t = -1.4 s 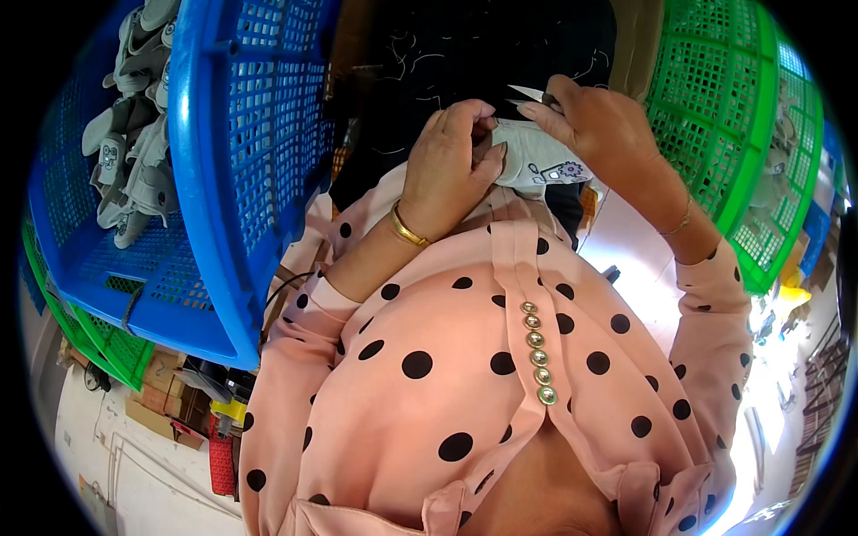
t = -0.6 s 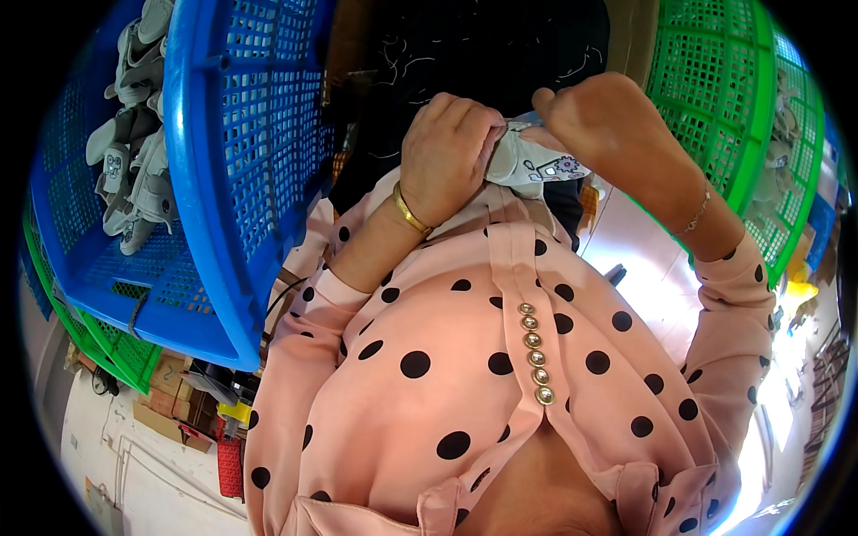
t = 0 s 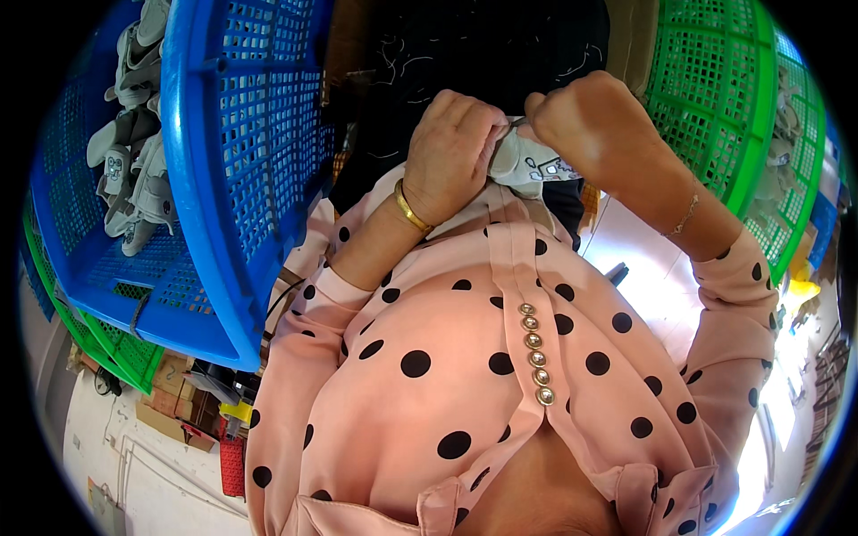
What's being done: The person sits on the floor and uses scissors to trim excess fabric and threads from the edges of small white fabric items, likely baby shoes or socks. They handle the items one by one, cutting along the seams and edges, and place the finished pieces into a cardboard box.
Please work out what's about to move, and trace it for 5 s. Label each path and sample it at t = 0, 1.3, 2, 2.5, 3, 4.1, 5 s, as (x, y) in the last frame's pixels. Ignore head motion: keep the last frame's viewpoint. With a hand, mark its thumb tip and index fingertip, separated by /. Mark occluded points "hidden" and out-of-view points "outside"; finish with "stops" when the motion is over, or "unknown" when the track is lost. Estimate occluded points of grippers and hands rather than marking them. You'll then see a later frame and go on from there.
metal thread snips: (517, 122) (676, 131) (624, 149) (634, 181) (600, 146) (581, 181) (630, 160)
white baby shoe upper with tractor print: (528, 158) (580, 63) (553, 68) (547, 121) (552, 145) (556, 145) (549, 142)
left hand: (496, 128)/(499, 123) (555, 121)/(547, 67) (562, 160)/(578, 121) (512, 186)/(535, 174) (525, 209)/(560, 187) (529, 203)/(566, 193) (533, 209)/(555, 190)
right hand: (538, 131)/(557, 123) (648, 123)/(628, 106) (599, 140)/(581, 161) (610, 176)/(601, 149) (577, 150)/(582, 137) (582, 193)/(608, 207) (592, 165)/(622, 136)

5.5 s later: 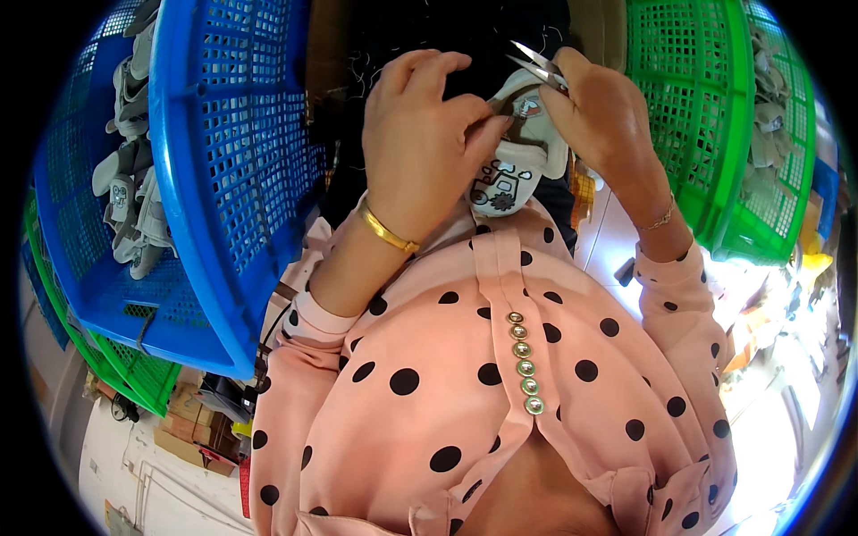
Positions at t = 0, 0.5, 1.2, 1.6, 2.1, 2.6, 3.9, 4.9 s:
metal thread snips: (544, 71) (557, 123) (565, 146) (568, 131) (569, 124) (566, 123) (569, 120) (576, 148)
white baby shoe upper with tractor print: (517, 145) (516, 170) (507, 174) (514, 174) (523, 172) (522, 178) (522, 180) (514, 175)
left hand: (489, 118)/(483, 111) (505, 148)/(507, 133) (515, 134)/(511, 128) (526, 124)/(522, 121) (529, 119)/(527, 114) (535, 125)/(530, 118) (534, 126)/(528, 125) (404, 14)/outside
right hand: (544, 88)/(569, 85) (551, 138)/(564, 140) (587, 162)/(608, 158) (615, 169)/(610, 155) (609, 151)/(609, 146) (610, 148)/(604, 149) (617, 151)/(611, 145) (558, 169)/(592, 158)

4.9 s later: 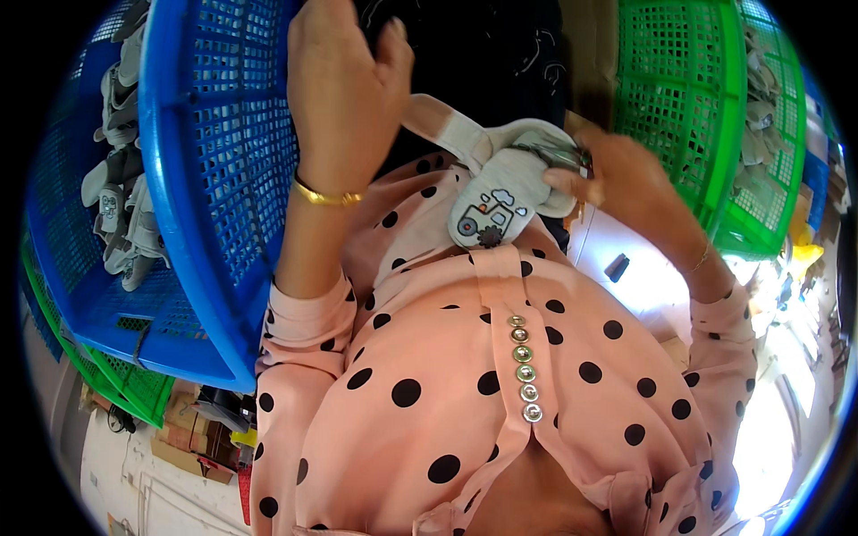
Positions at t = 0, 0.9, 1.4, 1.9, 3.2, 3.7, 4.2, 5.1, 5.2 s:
metal thread snips: (568, 154) (645, 52) (533, 55) (593, 169) (574, 118) (559, 121) stops
white baby shoe upper with tractor print and red patch: hidden hidden (74, 200) (473, 136) (515, 140) (524, 144) (516, 153) stops
left hand: (399, 22)/outside (225, 270)/(222, 218) (39, 275)/(55, 205) (340, 72)/(424, 89) (504, 118)/(511, 104) (493, 80)/(506, 76) (484, 78)/(492, 71) (483, 145)/(483, 135) (483, 144)/(482, 133)
right hand: (551, 175)/(584, 163) (634, 50)/(609, 40) (466, 58)/(435, 29) (552, 242)/(532, 166) (541, 124)/(542, 156) (548, 134)/(562, 134) (513, 135)/(540, 144) (541, 132)/(538, 121) (541, 131)/(538, 121)

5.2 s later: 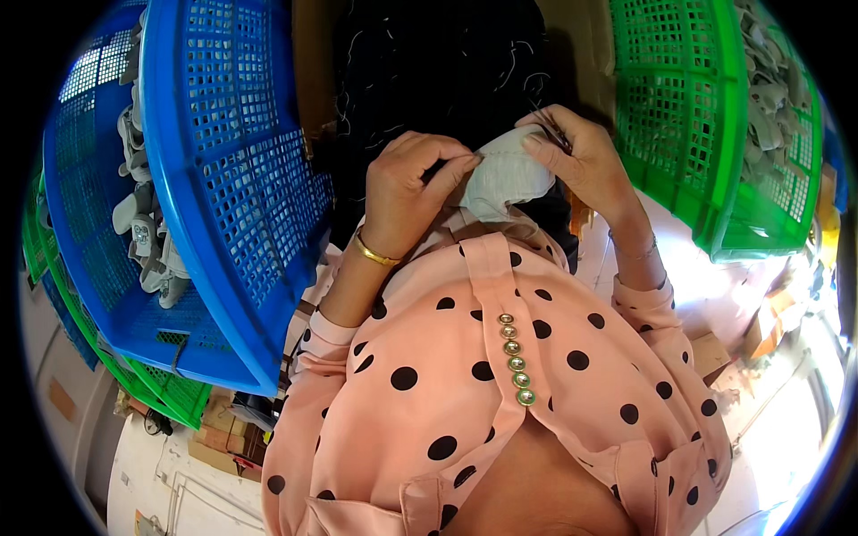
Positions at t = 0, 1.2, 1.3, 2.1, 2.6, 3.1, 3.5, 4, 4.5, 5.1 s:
metal thread snips: (552, 133) (538, 130) (538, 129) (531, 132) (533, 130) (542, 146) (528, 151) (524, 124) (522, 97) (499, 192)
white baby shoe upper with tractor print and red patch: (507, 174) (499, 174) (498, 173) (494, 177) (489, 177) (505, 183) (506, 190) (491, 177) (480, 170) (482, 166)
left hand: (469, 163)/(467, 153) (475, 151)/(470, 147) (473, 148)/(468, 147) (455, 188)/(457, 172) (464, 136)/(458, 126) (499, 132)/(474, 167) (500, 129)/(476, 167) (439, 146)/(426, 95) (460, 198)/(436, 165) (454, 190)/(457, 168)
right hand: (527, 143)/(528, 131) (512, 141)/(527, 127) (512, 141)/(526, 128) (508, 143)/(522, 129) (512, 139)/(526, 128) (526, 158)/(545, 146) (528, 173)/(565, 166) (512, 134)/(556, 138) (505, 110)/(536, 108) (481, 225)/(497, 194)

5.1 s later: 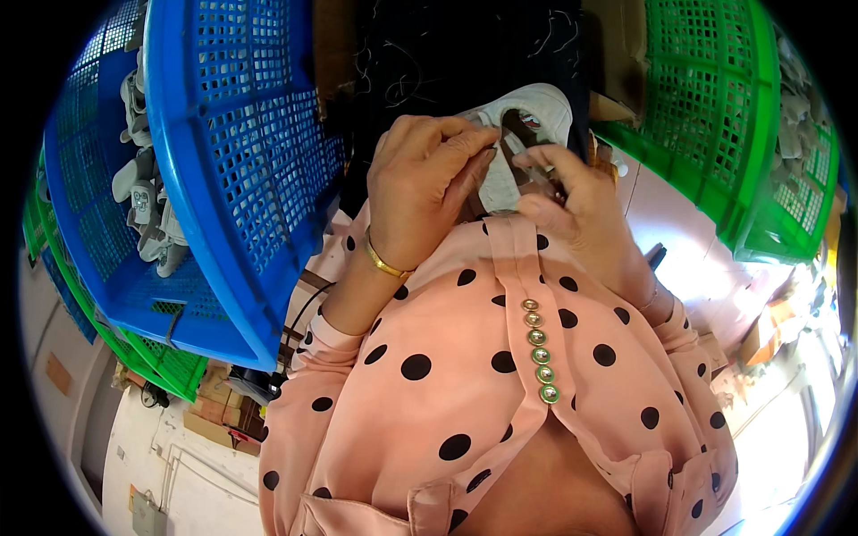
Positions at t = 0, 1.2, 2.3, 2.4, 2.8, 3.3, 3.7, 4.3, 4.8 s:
metal thread snips: (532, 163) (530, 179) (531, 153) (526, 151) (520, 148) (572, 146) (537, 147) (524, 155) (521, 157)
white baby shoe upper with tractor print and red patch: (516, 134) (527, 132) (509, 139) (509, 138) (503, 140) (484, 131) (460, 133) (469, 135) (469, 135)
left hand: (484, 157)/(490, 133) (489, 156)/(493, 144) (482, 151)/(471, 153) (482, 150)/(471, 154) (428, 125)/(437, 143) (492, 187)/(494, 166) (466, 199)/(483, 156) (470, 206)/(492, 160) (474, 206)/(494, 160)
right hand: (513, 196)/(528, 165) (503, 189)/(513, 182) (532, 171)/(580, 163) (530, 167)/(577, 161) (518, 164)/(564, 153) (523, 183)/(560, 120) (519, 180)/(586, 145) (519, 178)/(581, 150) (512, 188)/(583, 161)

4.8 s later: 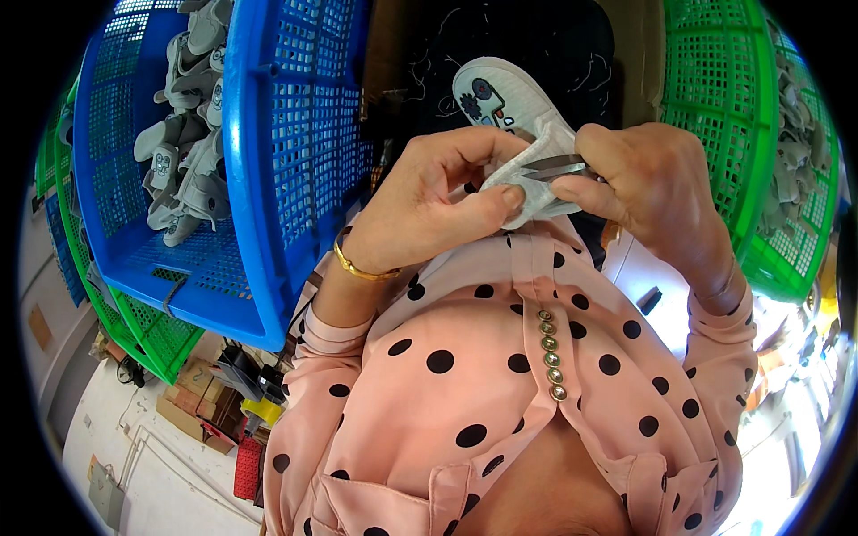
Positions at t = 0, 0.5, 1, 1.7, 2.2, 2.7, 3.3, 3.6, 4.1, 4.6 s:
metal thread snips: (559, 166) (553, 161) (557, 159) (584, 154) (584, 149) (599, 113) (562, 153) (560, 152) (555, 145) (559, 143)
white baby shoe upper with tractor print and red patch: (520, 141) (518, 133) (516, 132) (519, 130) (527, 147) (535, 179) (525, 174) stops
left hand: (521, 198)/(535, 167) (526, 192)/(539, 161) (525, 194)/(538, 154) (525, 179)/(531, 164) (496, 141)/(497, 129) (517, 158)/(512, 160) (509, 143)/(511, 148) stops
right hand: (551, 190)/(608, 175) (551, 181)/(607, 166) (552, 181)/(609, 160) (551, 183)/(548, 140) (535, 154)/(541, 162) (581, 128)/(600, 115) (553, 169)/(603, 165) (552, 170)/(600, 165) (556, 165)/(593, 167) (544, 168)/(583, 146)

